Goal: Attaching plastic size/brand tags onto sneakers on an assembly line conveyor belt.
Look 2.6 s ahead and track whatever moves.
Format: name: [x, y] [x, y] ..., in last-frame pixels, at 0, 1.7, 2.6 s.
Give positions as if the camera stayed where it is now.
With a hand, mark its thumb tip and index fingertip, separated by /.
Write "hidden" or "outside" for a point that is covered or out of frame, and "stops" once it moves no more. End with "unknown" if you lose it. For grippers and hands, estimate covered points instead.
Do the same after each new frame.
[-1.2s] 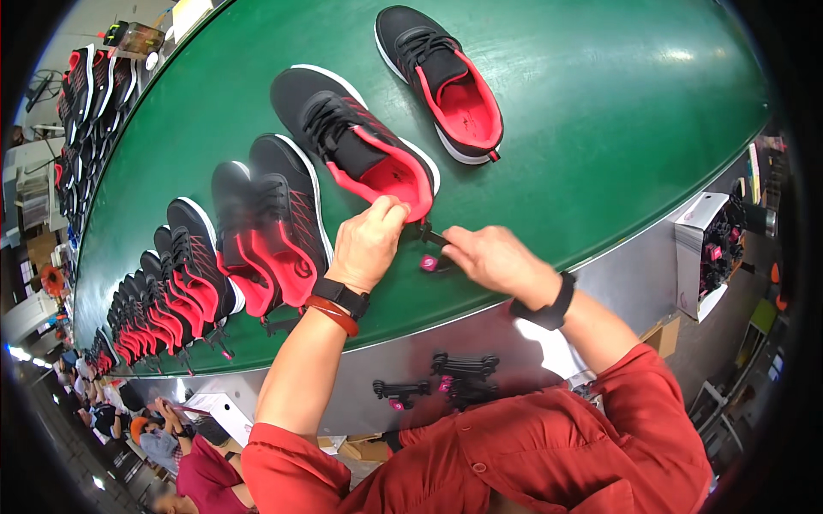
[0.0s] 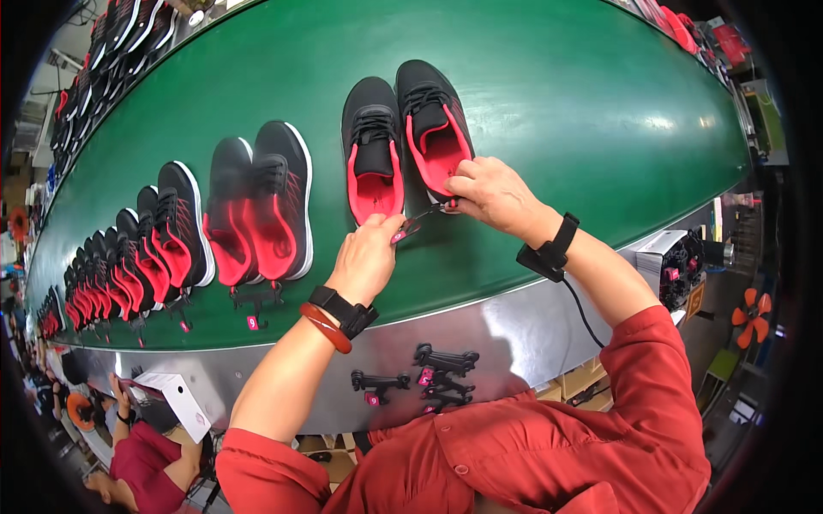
black and red sneaker: [373, 152] [374, 177] [376, 167]
black and red sneaker: [433, 128] [434, 166] [429, 157]
black plastic hanger with pink size tag: [418, 222] [419, 250] [391, 246]
left hand: [388, 239]/[401, 221] [384, 256]/[410, 233] [397, 398]/[389, 378]
right hand: [460, 206]/[454, 189] [445, 218]/[436, 203] [480, 357]/[469, 323]

